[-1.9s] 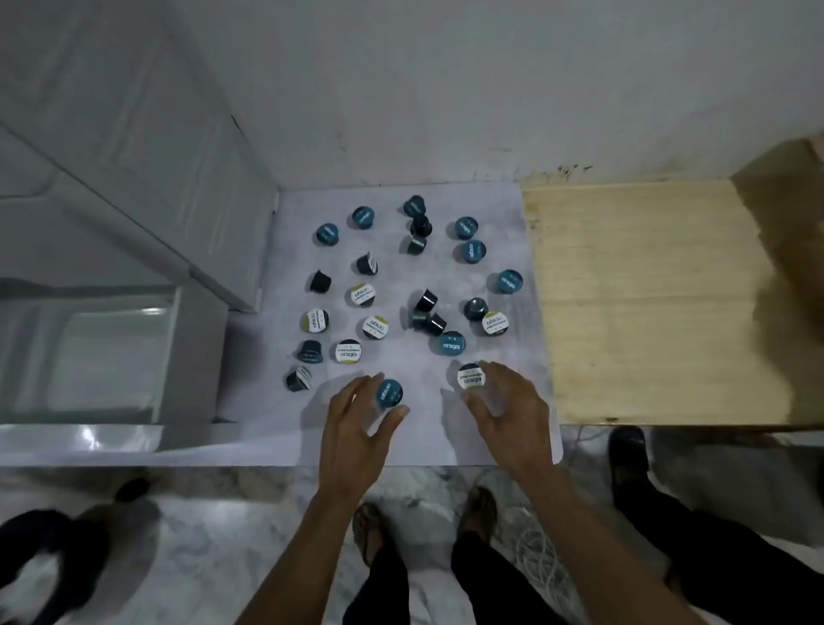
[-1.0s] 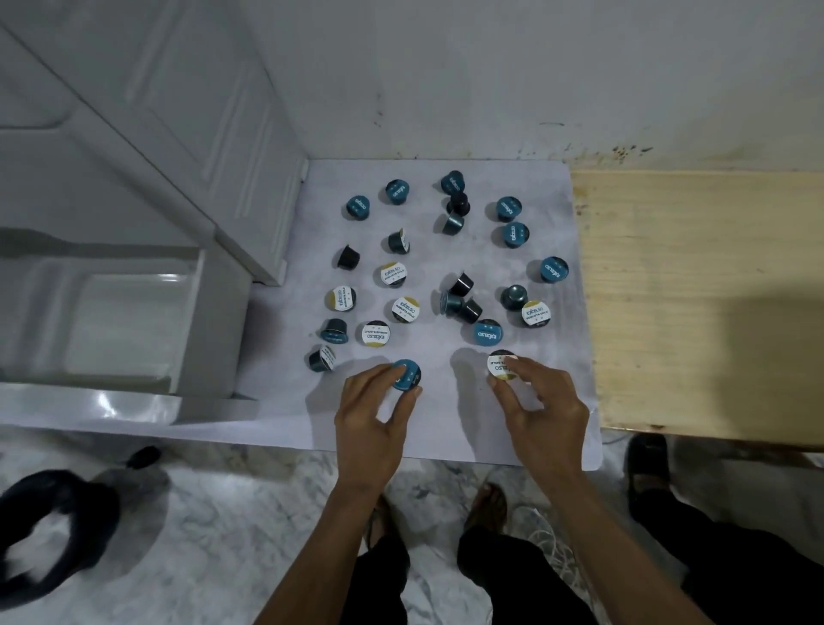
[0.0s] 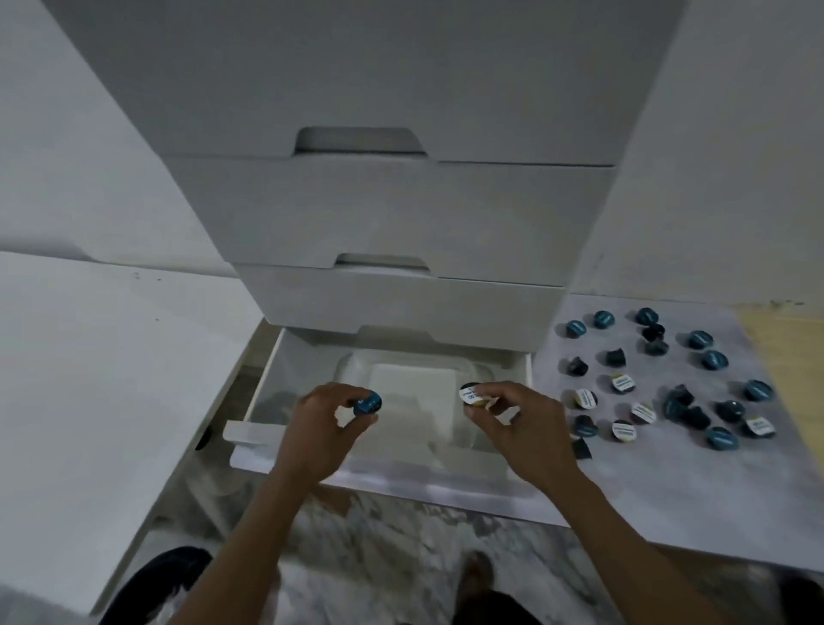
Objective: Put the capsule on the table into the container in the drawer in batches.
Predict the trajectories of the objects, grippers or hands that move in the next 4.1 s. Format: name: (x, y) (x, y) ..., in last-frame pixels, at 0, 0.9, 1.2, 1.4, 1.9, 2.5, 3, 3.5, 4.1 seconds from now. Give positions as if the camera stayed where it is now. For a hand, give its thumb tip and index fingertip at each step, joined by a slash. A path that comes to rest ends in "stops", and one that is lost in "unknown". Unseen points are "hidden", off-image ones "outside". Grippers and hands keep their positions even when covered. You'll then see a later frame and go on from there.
teal-lidded coffee capsule: (368, 403) (364, 417) (364, 425) stops
white-lidded coffee capsule: (472, 394) (383, 418) (385, 427) stops
white-lidded coffee capsule: (581, 448) (581, 448) (581, 448) (581, 448) (581, 448) (581, 448) (581, 448) (586, 456) (653, 425)
white-lidded coffee capsule: (623, 430) (623, 430) (623, 430) (623, 430) (623, 430) (623, 430) (623, 430) (623, 430) (666, 419)
left hand: (373, 416)/(370, 394) (358, 426)/(362, 414) (356, 424)/(360, 418) (354, 419)/(359, 416) (370, 400)/(376, 383) (551, 383)/(544, 349) (638, 427)/(630, 406) (592, 462)/(588, 445) (664, 434)/(657, 420)
right hand: (470, 410)/(474, 394) (395, 431)/(391, 424) (407, 430)/(392, 427) (404, 431)/(388, 428) (403, 409)/(407, 381) (588, 384)/(608, 358) (673, 435)/(676, 413) (626, 448)/(622, 426) (665, 431)/(669, 416)

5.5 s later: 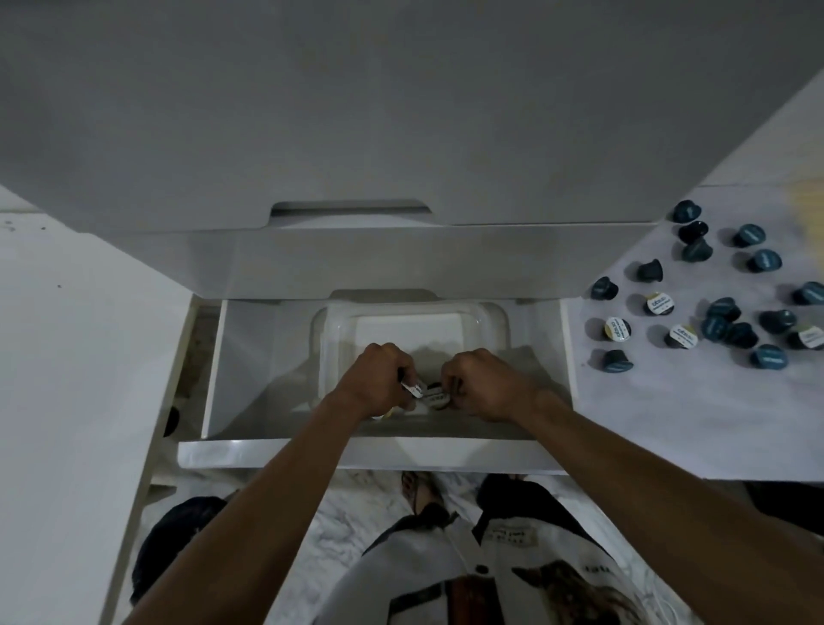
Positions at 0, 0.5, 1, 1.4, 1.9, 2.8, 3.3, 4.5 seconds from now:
white-lidded coffee capsule: (412, 388) (404, 403) stops
teal-lidded coffee capsule: (617, 361) (617, 361) (617, 361) (617, 361) (617, 361) (630, 363) (627, 360) (436, 364)
white-lidded coffee capsule: (682, 336) (682, 336) (682, 336) (682, 336) (681, 337) (679, 338) (676, 340) (501, 362)
left hand: (411, 412)/(410, 390) (410, 407)/(412, 394) (409, 405)/(411, 385) (441, 362)/(436, 335) (719, 354)/(706, 330) (629, 359)/(621, 351) (640, 374)/(619, 355) (444, 378)/(434, 360)
right hand: (459, 398)/(447, 392) (442, 411)/(432, 396) (438, 404)/(430, 388) (453, 361)/(463, 327) (745, 358)/(748, 333) (681, 353)/(678, 333) (674, 350)/(678, 334) (497, 377)/(500, 363)

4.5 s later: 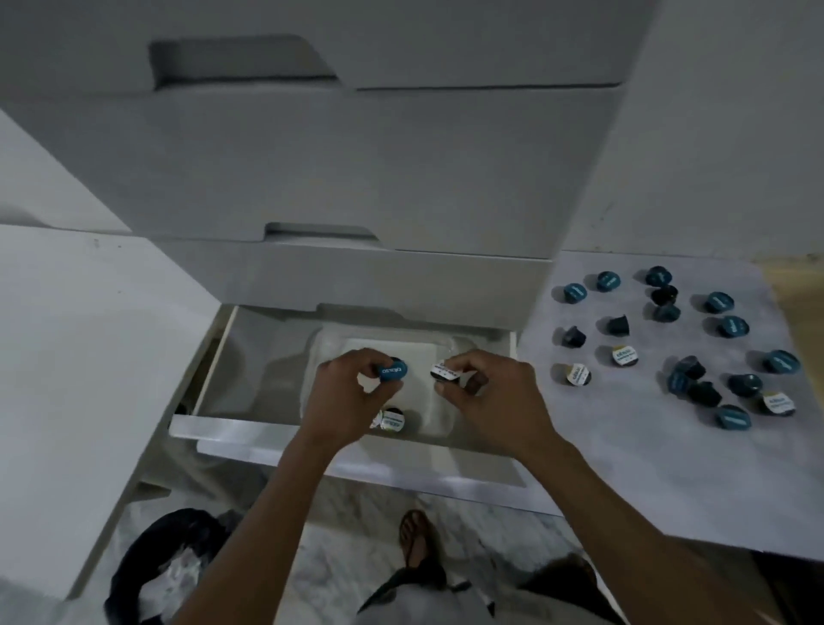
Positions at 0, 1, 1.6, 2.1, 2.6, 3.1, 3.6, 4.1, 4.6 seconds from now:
teal-lidded coffee capsule: (393, 370) (402, 392) (417, 408) (412, 423) stops
white-lidded coffee capsule: (445, 372) (438, 404) (435, 420) stops
left hand: (398, 383)/(392, 367) (407, 403)/(403, 391) (406, 403)/(419, 391) (409, 410)/(416, 403) (411, 385)/(411, 368) (579, 357)/(577, 350) (736, 404)/(716, 394) (702, 372)/(689, 382) (689, 397)/(680, 380)
right hand: (440, 384)/(444, 372) (433, 404)/(436, 392) (438, 404)/(439, 411) (440, 409)/(437, 414) (431, 385)/(434, 361) (634, 374)/(636, 355) outside (773, 410)/(771, 396) (770, 416)/(776, 398)

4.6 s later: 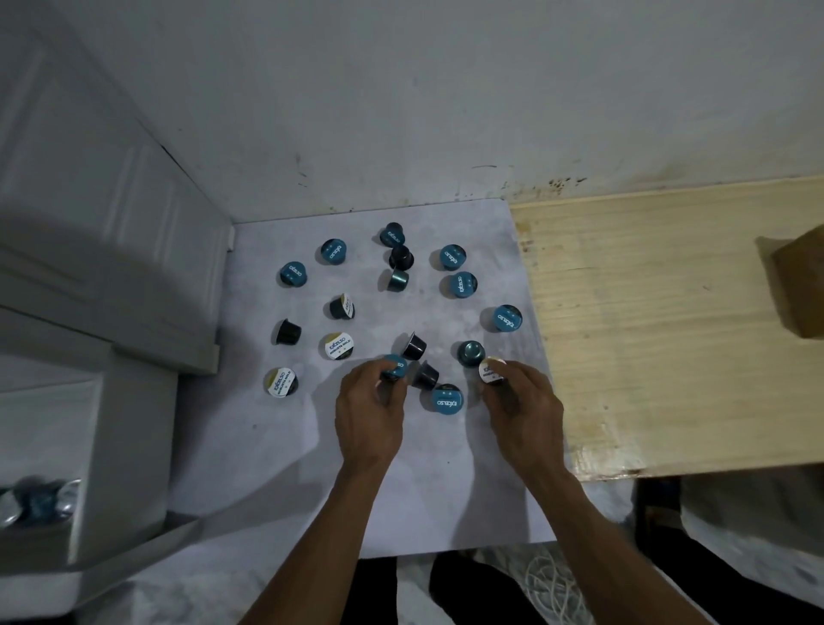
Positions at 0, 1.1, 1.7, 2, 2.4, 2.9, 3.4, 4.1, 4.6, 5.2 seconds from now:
teal-lidded coffee capsule: (394, 367) outside outside outside outside outside outside stops
white-lidded coffee capsule: (492, 370) outside outside outside outside outside outside stops
left hand: (404, 384)/(394, 364) outside outside outside outside outside outside outside (308, 423)/(301, 401) (441, 365)/(426, 368)
right hand: (487, 387)/(493, 365) outside outside outside outside outside outside outside (401, 419)/(411, 401) (444, 424)/(449, 389)

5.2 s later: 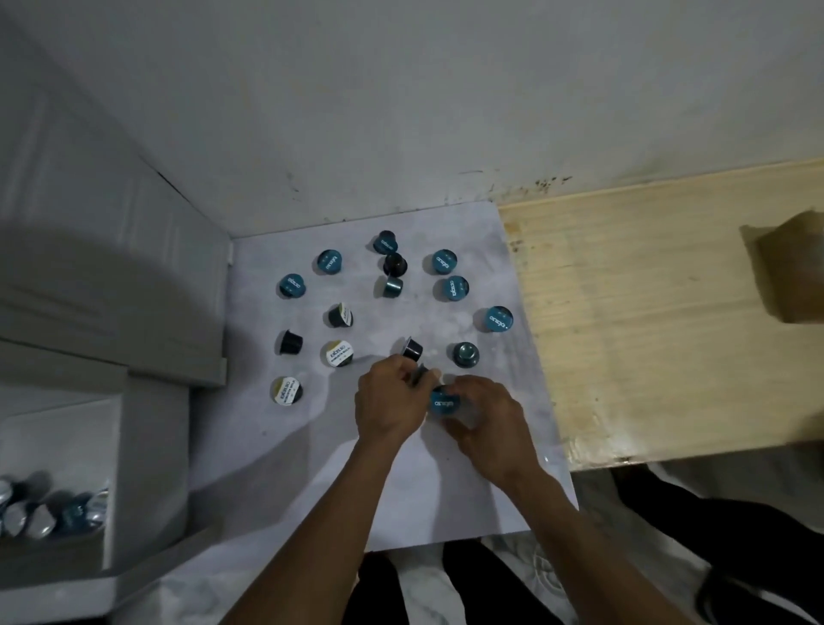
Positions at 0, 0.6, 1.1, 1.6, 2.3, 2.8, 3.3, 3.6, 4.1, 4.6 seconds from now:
teal-lidded coffee capsule: (418, 375) (409, 376) (401, 378) (254, 439) outside outside (28, 477) (22, 487) stops
teal-lidded coffee capsule: (444, 401) (449, 394) (444, 387) (334, 412) outside (31, 473) (63, 469) (63, 473) (57, 485) (56, 488)
left hand: (437, 368)/(423, 371) (415, 392)/(413, 377) (407, 392)/(400, 377) (257, 463)/(242, 449) outside outside (10, 501)/(13, 482) (10, 494)/outside (11, 492)/(25, 469) outside
right hand: (443, 423)/(446, 390) (446, 409)/(449, 386) (444, 402)/(447, 378) (319, 439)/(329, 414) outside (13, 495)/(14, 476) (57, 485)/(54, 474) (57, 490)/(57, 470) (57, 484)/(50, 473) outside

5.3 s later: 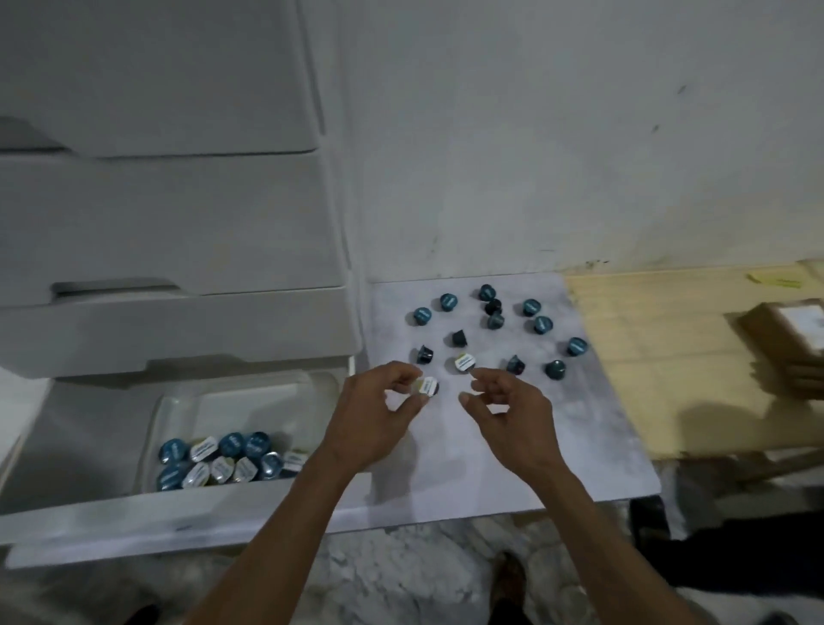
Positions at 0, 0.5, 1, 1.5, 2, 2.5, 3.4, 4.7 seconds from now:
white-lidded coffee capsule: (427, 385) (427, 385) (427, 387) (431, 387) (436, 372) (300, 422) (248, 410) (273, 435)
white-lidded coffee capsule: (465, 363) (465, 363) (462, 365) (463, 368) (481, 360) (380, 401) (278, 414) (291, 436)
left hand: (425, 395)/(421, 378) (446, 394)/(433, 378) (437, 392)/(422, 382) (441, 390)/(430, 384) (445, 381)/(437, 368) (312, 435)/(303, 418) (255, 419)/(257, 408) (267, 428)/(278, 417)
right hand: (462, 397)/(471, 374) (489, 374)/(487, 357) (465, 373)/(462, 358) (461, 376)/(463, 364) (478, 371)/(480, 356) (378, 418)/(381, 399) (282, 415)/(277, 407) (301, 426)/(293, 421)

